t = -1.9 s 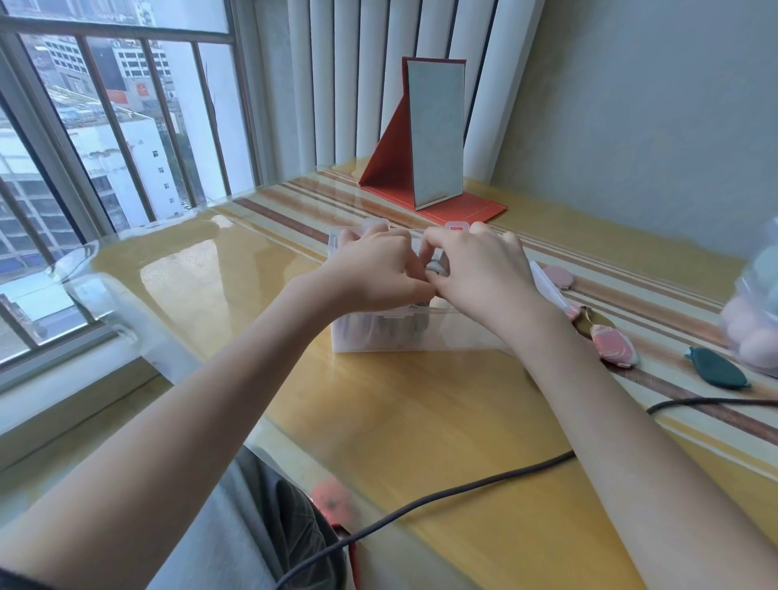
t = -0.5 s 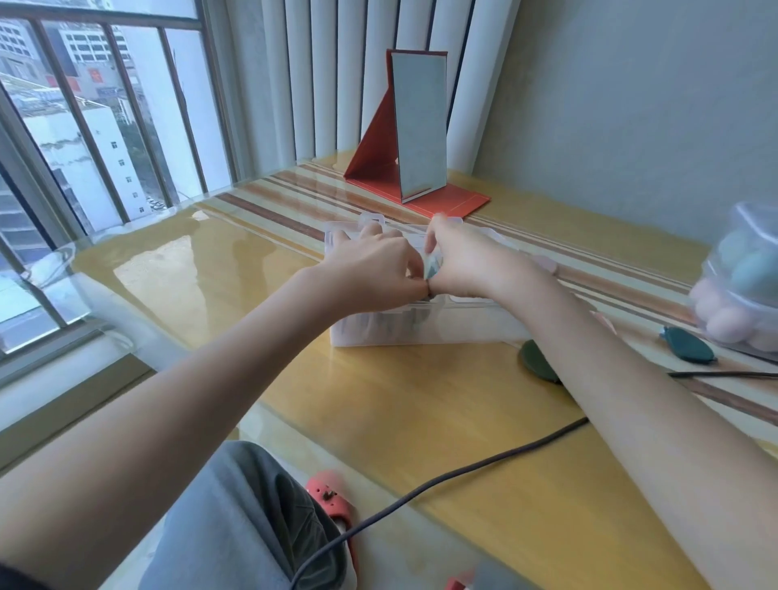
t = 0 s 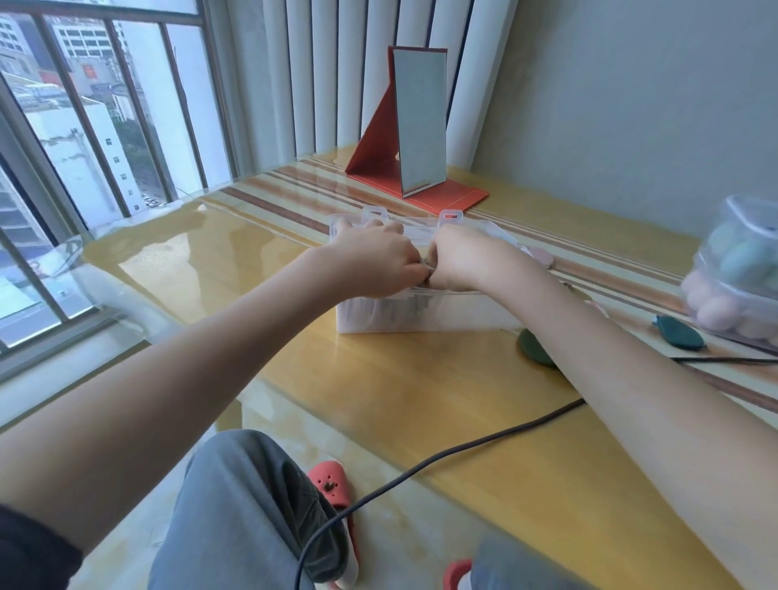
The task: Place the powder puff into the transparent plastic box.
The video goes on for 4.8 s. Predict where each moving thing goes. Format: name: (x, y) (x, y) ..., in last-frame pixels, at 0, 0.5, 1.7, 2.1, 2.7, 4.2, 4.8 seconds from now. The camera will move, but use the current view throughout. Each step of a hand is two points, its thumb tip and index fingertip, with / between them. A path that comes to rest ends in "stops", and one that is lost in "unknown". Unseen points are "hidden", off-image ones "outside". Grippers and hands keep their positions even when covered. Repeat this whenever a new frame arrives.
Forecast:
light blue powder puff: (428, 277) (427, 296) (430, 281) (433, 285) (433, 272) stops
pink and white patterned puff: (594, 318) (594, 318) (594, 318) (594, 318) (594, 318) hidden (577, 235)
dusty rose round puff: hidden (557, 318) (557, 318) (557, 318) (557, 318) hidden (555, 252)
left hand: (425, 257)/(411, 276) (425, 260)/(411, 274) (424, 255)/(426, 262) (435, 261)/(426, 265) (542, 311)/(540, 302) (562, 314)/(567, 302) (570, 274)/(555, 267)
right hand: (439, 273)/(447, 278) (426, 282)/(449, 285) (429, 272)/(440, 271) (418, 272)/(429, 279) (558, 307)/(560, 293) (530, 287)/(515, 275) (576, 233)/(596, 222)

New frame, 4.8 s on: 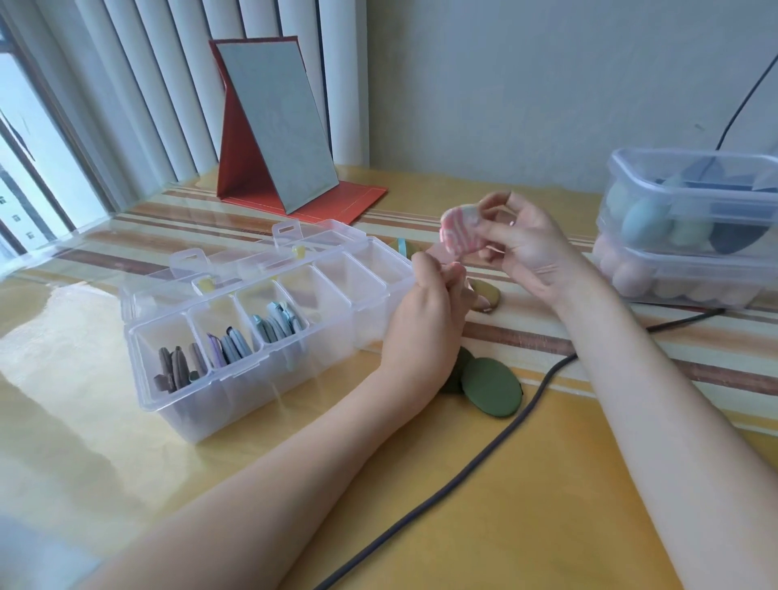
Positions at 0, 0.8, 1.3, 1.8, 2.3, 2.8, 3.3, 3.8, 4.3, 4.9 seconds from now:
pink and white patterned puff: (461, 230) (443, 260) (444, 261) (289, 205) (229, 253) (184, 213) (273, 290) (275, 295) (301, 278) (300, 325)
dusty rose round puff: (442, 254) hidden hidden hidden hidden hidden (293, 321) (265, 316) (273, 287) (282, 283)
pale pink powder puff: (441, 250) (443, 244) (440, 217) (366, 247) (318, 314) (300, 326) (291, 352) hidden hidden hidden
left hand: (463, 278)/(445, 273) (449, 280)/(454, 260) (451, 272)/(450, 264) (324, 227)/(313, 210) (241, 257)/(239, 246) (206, 216)/(203, 208) (282, 286)/(295, 279) (269, 247)/(294, 277) (301, 329)/(292, 284) (283, 306)/(283, 266)
right hand: (465, 225)/(481, 209) (450, 232)/(444, 224) (445, 196)/(439, 202) (353, 246)/(357, 242) (317, 291)/(323, 292) (287, 328)/(296, 335) (298, 253)/(316, 281) (265, 289)/(286, 279) (320, 275)/(334, 261) (296, 333)/(304, 323)

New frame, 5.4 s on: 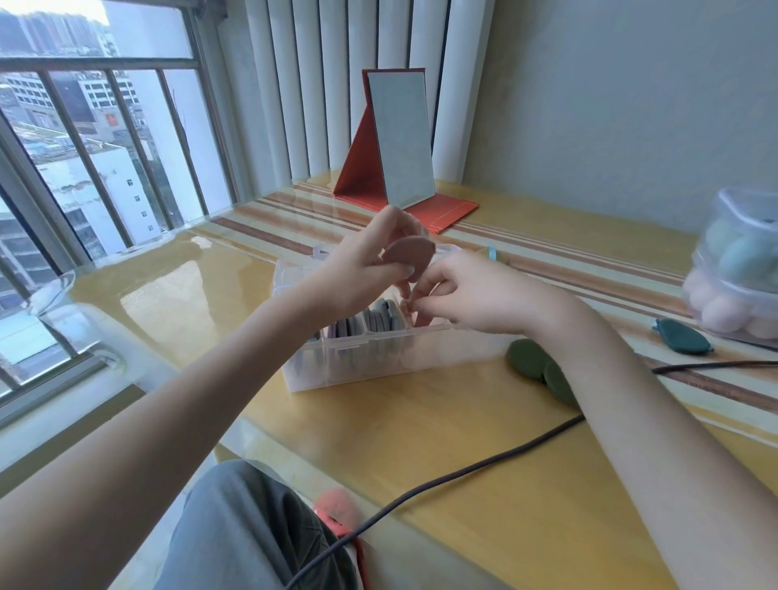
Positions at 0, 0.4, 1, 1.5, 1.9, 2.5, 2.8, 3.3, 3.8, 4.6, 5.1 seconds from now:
dusty rose round puff: (410, 255) (411, 263) (423, 306) (420, 316) stops
bright pink powder puff: hidden hidden (420, 264) (413, 260) (420, 273) (452, 268) (427, 295) (427, 310) stops
mustard puff with gold strap: (565, 303) (565, 303) (565, 303) (565, 303) (565, 303) hidden hidden hidden hidden hidden (497, 221)
left hand: (400, 268)/(414, 237) (413, 280)/(419, 252) (413, 300)/(426, 263) (406, 279)/(425, 268) (407, 279)/(419, 275) (412, 274)/(418, 258) (407, 272)/(409, 268) (401, 269)/(404, 270) (400, 265)/(414, 283) (563, 287)/(549, 292) (512, 227)/(502, 217)
right hand: (407, 302)/(404, 315) (402, 260)/(426, 267) (422, 289)/(433, 299) (421, 303)/(434, 333) (411, 256)/(423, 249) (443, 250)/(451, 235) (416, 279)/(432, 265) (403, 289)/(437, 323) (427, 285)/(421, 290) (540, 312)/(538, 319) (528, 220)/(529, 222)

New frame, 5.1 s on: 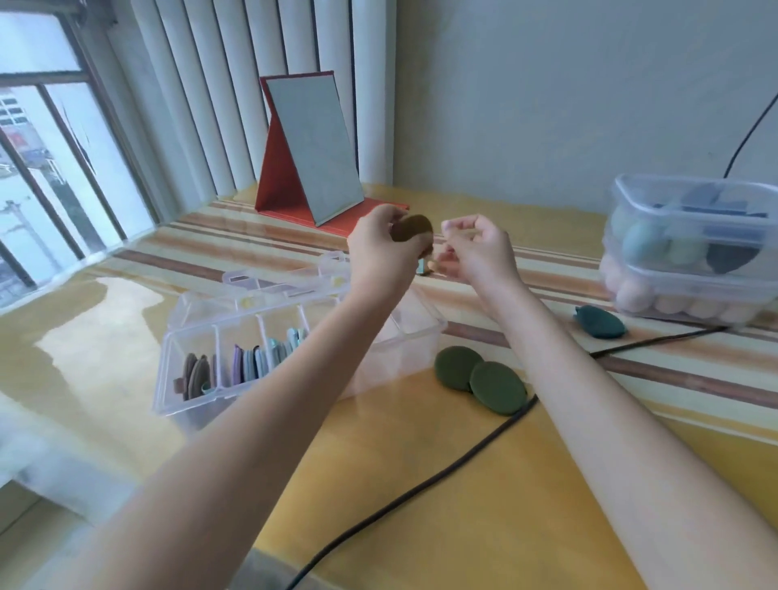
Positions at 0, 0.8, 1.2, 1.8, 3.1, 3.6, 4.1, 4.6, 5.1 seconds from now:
mustard puff with gold strap: (411, 229) (321, 223) (358, 264) (388, 281) hidden (376, 331) stops
mustard puff with turquoise strap: (424, 265) (363, 282) (366, 336) stops
olive green round puff: (458, 367) (458, 367) (458, 367) (458, 367) (458, 367) (472, 353) (487, 337) (504, 319) (498, 328)
dark teal teardrop puff: (599, 321) (599, 321) (599, 321) (599, 321) hidden hidden hidden (588, 302) (509, 302)
left hand: (425, 234)/(414, 225) (312, 221)/(308, 181) (348, 255)/(359, 237) (371, 259)/(373, 251) (409, 286)/(405, 294) (508, 338)/(524, 274) (486, 312)/(502, 287) (493, 284)/(505, 280) (492, 271)/(506, 293)
right hand: (444, 224)/(446, 225) (375, 258)/(354, 249) (362, 289)/(370, 284) (373, 286)/(381, 260) (463, 391)/(436, 335) (486, 323)/(470, 292) (579, 294)/(561, 275) (604, 303)/(590, 292) (518, 284)/(522, 281)

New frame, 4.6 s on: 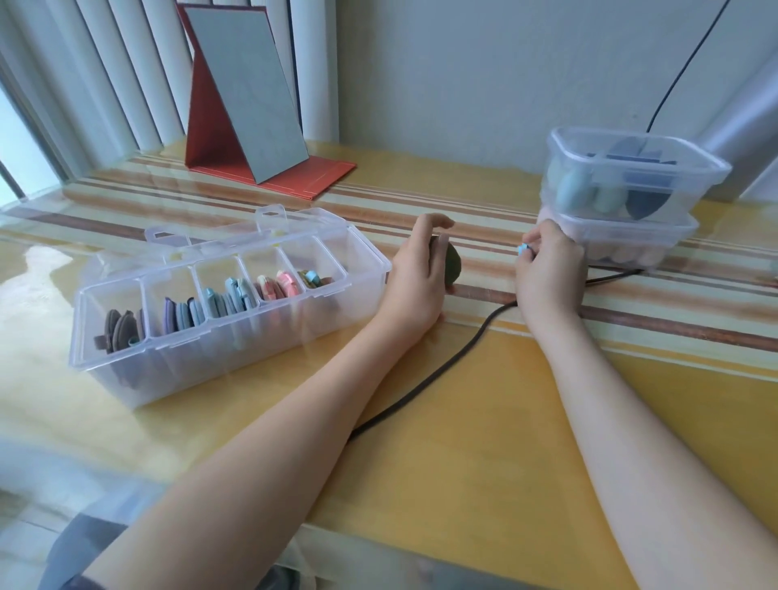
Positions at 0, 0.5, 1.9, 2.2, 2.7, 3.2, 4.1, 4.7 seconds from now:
olive green round puff: (449, 264) (442, 273) (306, 167) (330, 191) (337, 212) (337, 228) (336, 205) (357, 211)
olive green round puff: hidden hidden (309, 171) (334, 193) (344, 208) (362, 240) (350, 263) (347, 266)
dark teal teardrop puff: (526, 249) (454, 249) (352, 247) (347, 261) stops
left hand: (438, 231)/(449, 228) (436, 217)/(451, 241) (292, 164)/(295, 139) (310, 174)/(318, 149) (333, 182)/(340, 185) (327, 211)/(334, 180) (316, 196)/(328, 163) (329, 201)/(335, 177)
right hand: (540, 250)/(529, 241) (462, 232)/(466, 227) (351, 241)/(377, 245) (339, 255)/(353, 276) (335, 202)/(354, 203) (358, 233)/(367, 226) (343, 253)/(350, 265) (360, 199)/(369, 202)

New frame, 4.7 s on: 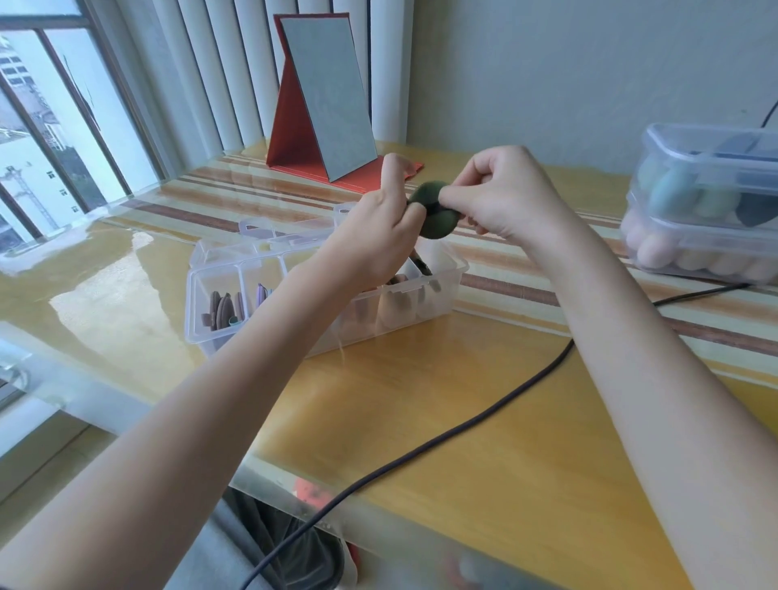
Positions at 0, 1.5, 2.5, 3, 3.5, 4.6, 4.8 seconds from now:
clear compartment box with yellow handle: (331, 299) (334, 292) (386, 246) (384, 249) (384, 249) (462, 188) (482, 165)
olive green round puff: (434, 209) (427, 259) hidden hidden hidden hidden hidden
left hand: (410, 198)/(417, 175) (231, 230)/(198, 223) (220, 194)/(278, 202) (313, 221)/(298, 197) (328, 236)/(308, 220) (422, 190)/(388, 161) (444, 167)/(416, 142)
right hand: (440, 197)/(449, 201) (404, 193)/(409, 206) (533, 183)/(476, 188) (468, 208)/(497, 184) (457, 218)/(475, 196) (554, 178)/(558, 177) (563, 163)/(573, 163)

